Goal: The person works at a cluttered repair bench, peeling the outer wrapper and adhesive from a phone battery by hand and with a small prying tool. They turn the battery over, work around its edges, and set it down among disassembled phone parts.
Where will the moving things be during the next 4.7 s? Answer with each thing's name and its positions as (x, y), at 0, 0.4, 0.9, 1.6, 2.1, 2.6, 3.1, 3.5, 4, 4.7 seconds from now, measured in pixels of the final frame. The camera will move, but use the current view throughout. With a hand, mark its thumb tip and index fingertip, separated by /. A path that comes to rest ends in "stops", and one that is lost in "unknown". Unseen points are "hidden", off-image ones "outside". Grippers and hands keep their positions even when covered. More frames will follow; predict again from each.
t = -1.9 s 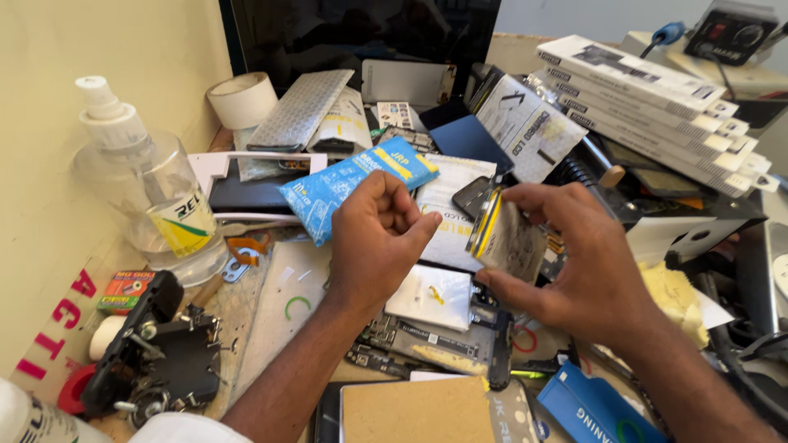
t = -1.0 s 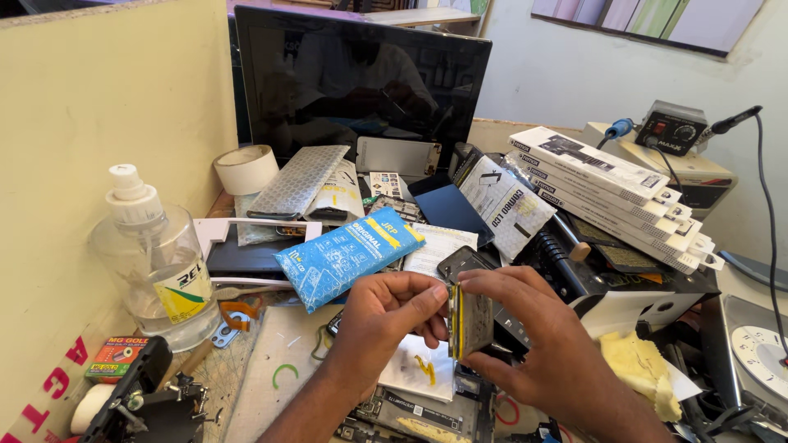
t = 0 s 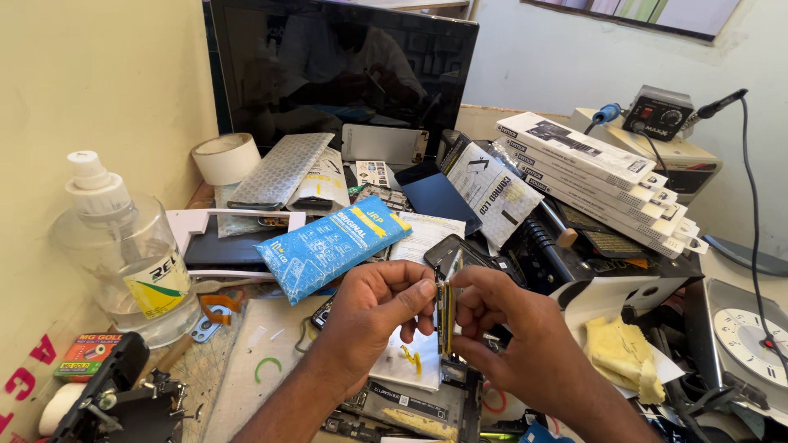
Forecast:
silver phone battery with yellow edges: (448, 308) (450, 300) (432, 271) (427, 270) (427, 270) (428, 270) (453, 281) (440, 292) (442, 307) (460, 307)
left hand: (430, 286)/(438, 295) (442, 287)/(451, 299) (458, 311)/(459, 316) (456, 310)/(458, 312) (454, 311)/(456, 314) (450, 307)/(451, 313) (417, 265)/(429, 279) (426, 277)/(415, 255) (418, 273)/(411, 265) (446, 300)/(437, 293)
right hand: (453, 346)/(456, 282) (468, 328)/(464, 283) (473, 311)/(466, 300) (465, 316)/(465, 304) (469, 316)/(464, 302) (469, 314)/(464, 299) (458, 317)/(453, 293) (470, 305)/(466, 299) (468, 313)/(464, 306) (454, 307)/(454, 300)

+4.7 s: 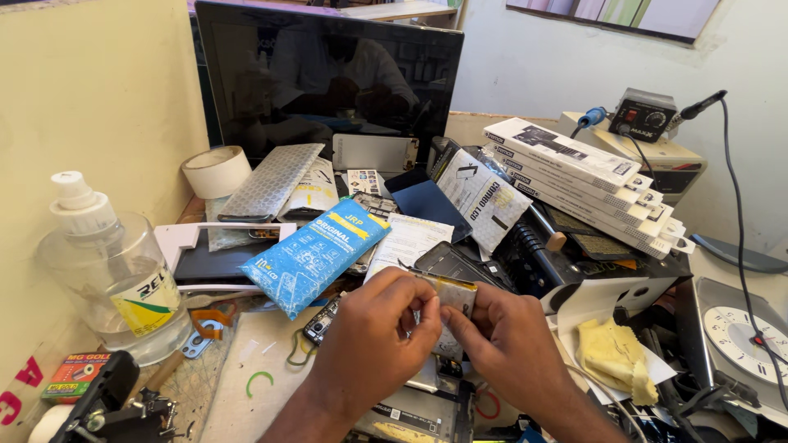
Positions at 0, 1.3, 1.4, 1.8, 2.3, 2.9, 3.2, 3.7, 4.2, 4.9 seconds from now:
left hand: (438, 307)/(429, 301) (377, 275)/(359, 285) (384, 289)/(364, 295) (379, 303)/(364, 271) (377, 281)/(372, 258) (379, 275)/(367, 265) (375, 278)/(375, 262) (410, 297)/(414, 289) (426, 332)/(432, 325) (427, 332)/(432, 324)
right hand: (447, 314)/(446, 306) (463, 297)/(446, 295) (467, 293)/(450, 291) (473, 291)/(455, 289) (471, 296)/(455, 290) (467, 301)/(453, 293) (465, 302)/(450, 295) (465, 299)/(451, 293) (473, 296)/(462, 281) (489, 285)/(481, 283)

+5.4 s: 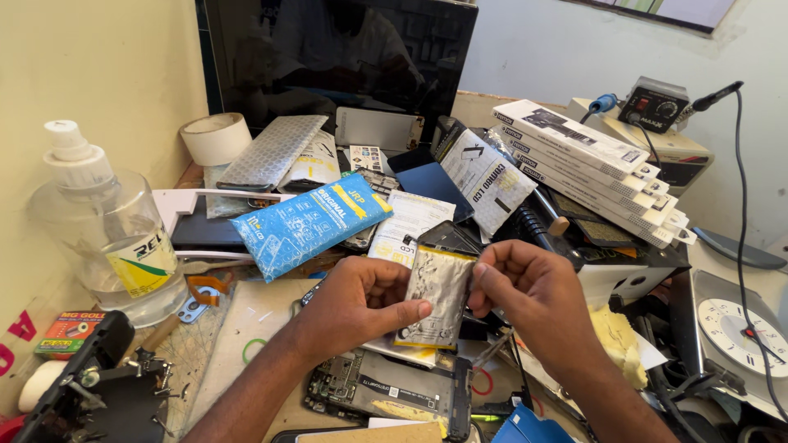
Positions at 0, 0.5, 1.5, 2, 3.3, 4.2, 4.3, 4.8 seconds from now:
silver phone battery with yellow edges: (436, 298) (361, 235) (391, 284) (422, 308) (407, 285) (402, 287) stops
metal tweezers: (490, 352) (484, 358) (510, 270) (486, 260) (488, 277) (463, 281) stops
left hand: (425, 311)/(428, 304) (344, 230)/(365, 226) (406, 275)/(412, 257) (440, 309)/(446, 290) (424, 281)/(429, 263) (419, 278)/(424, 266) stops
right hand: (479, 271)/(475, 277) (485, 347)/(475, 340) (513, 283)/(507, 263) (478, 282)/(477, 276) (493, 293)/(483, 274) (461, 303)/(460, 281) (458, 302)/(458, 277) (459, 304)/(455, 270)

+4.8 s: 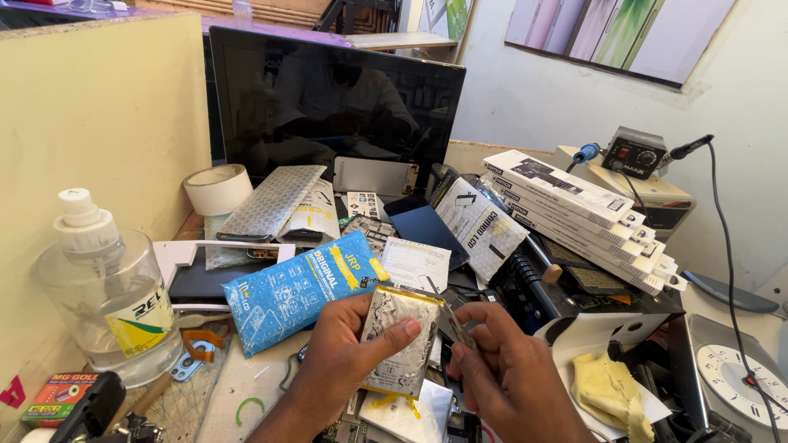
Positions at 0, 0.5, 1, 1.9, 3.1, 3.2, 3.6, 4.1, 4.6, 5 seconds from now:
silver phone battery with yellow edges: (400, 341) (396, 343) (402, 344) (407, 345) (432, 363) (432, 364) (433, 365) (438, 365) (436, 363) (431, 354)
metal tweezers: (458, 330) (453, 324) (453, 322) (457, 320) (483, 337) (476, 337) (483, 331) (491, 319) (520, 313) (500, 321)
left hand: (413, 327)/(423, 319) (408, 319)/(425, 312) (416, 327)/(433, 325) (423, 329)/(436, 329) (448, 349)/(457, 344) (451, 351)/(459, 345) (454, 358)/(458, 358) (456, 356)/(460, 353) (454, 351)/(463, 345) (448, 337)/(459, 330)
right hand: (457, 353)/(452, 318) (454, 352)/(448, 319) (458, 350)/(457, 317) (461, 345)/(461, 318) (474, 340)/(475, 326) (472, 341)/(475, 326) (476, 333)/(479, 322) (475, 322)/(479, 322) (509, 324)/(514, 310) (498, 335)/(494, 309)

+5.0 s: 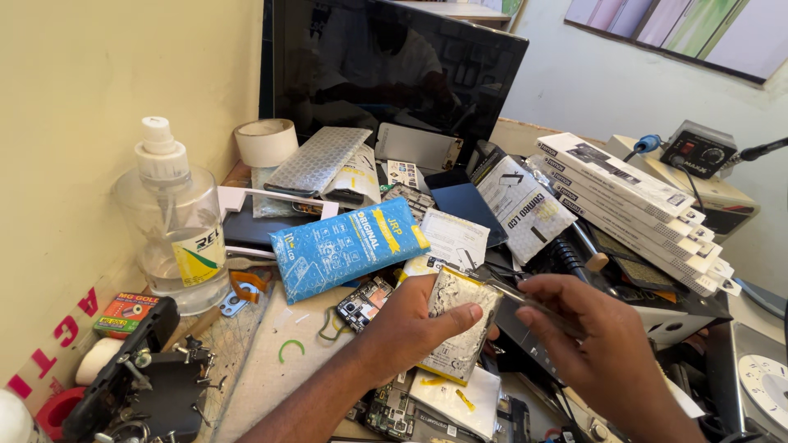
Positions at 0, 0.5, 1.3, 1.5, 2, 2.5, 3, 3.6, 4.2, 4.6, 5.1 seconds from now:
silver phone battery with yellow edges: (459, 326) (460, 326) (467, 333) (470, 334) (472, 331) (478, 327) (476, 307) (462, 312) (469, 320) (467, 320) (457, 309)
metal tweezers: (532, 304) (528, 306) (542, 316) (535, 306) (523, 298) (536, 335) (506, 295) (486, 288) (475, 309) (480, 301) (442, 354)
left hand: (479, 312)/(489, 307) (478, 313)/(486, 309) (486, 322)/(495, 321) (485, 322)/(494, 322) (485, 324)/(498, 322) (495, 326)/(502, 323) (486, 304)/(491, 296) (476, 301)/(483, 293) (479, 311)/(486, 304) (474, 307)/(481, 303) (473, 310)/(479, 317)
right hand: (529, 317)/(527, 292) (514, 314)/(519, 293) (524, 324)/(527, 305) (531, 322)/(528, 302) (533, 315)/(525, 300) (529, 321)/(535, 306) (499, 307)/(512, 291) (492, 303)/(497, 293) (486, 315)/(488, 302) (485, 316)/(487, 302) (442, 380)/(434, 357)

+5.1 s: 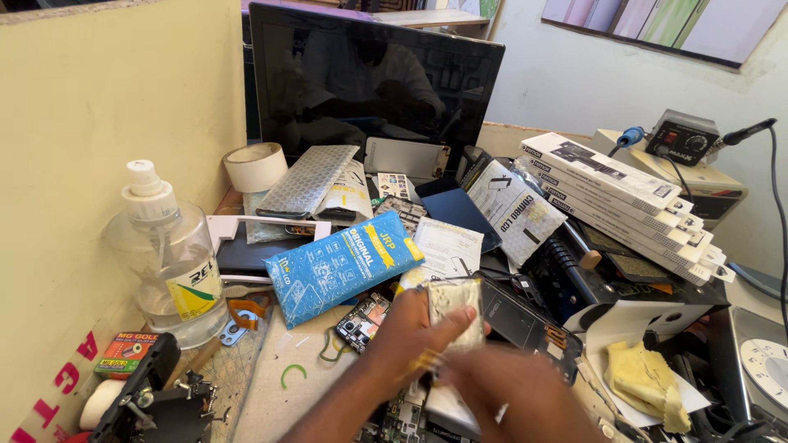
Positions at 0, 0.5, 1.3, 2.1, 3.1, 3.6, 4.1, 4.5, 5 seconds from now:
silver phone battery with yellow edges: (456, 317) (440, 316) (436, 330) (435, 336) (439, 331) (440, 336) (436, 344) stops
metal tweezers: (443, 364) (513, 295) (514, 315) (515, 316) (507, 323) (511, 330) (512, 316) (519, 322) (501, 309)
left hand: (471, 317)/(478, 323) (457, 302)/(467, 292) (468, 316)/(464, 285) (468, 321)/(460, 292) (477, 327)/(469, 286) (480, 335)/(473, 294) (474, 345)/(471, 300) stops
right hand: (446, 391)/(435, 368) (513, 312)/(511, 305) (491, 319)/(494, 305) (504, 324)/(518, 311) (493, 338)/(483, 315) (491, 345)/(485, 325) (509, 330)/(503, 318) (505, 329)/(503, 307) (507, 317)/(499, 305)

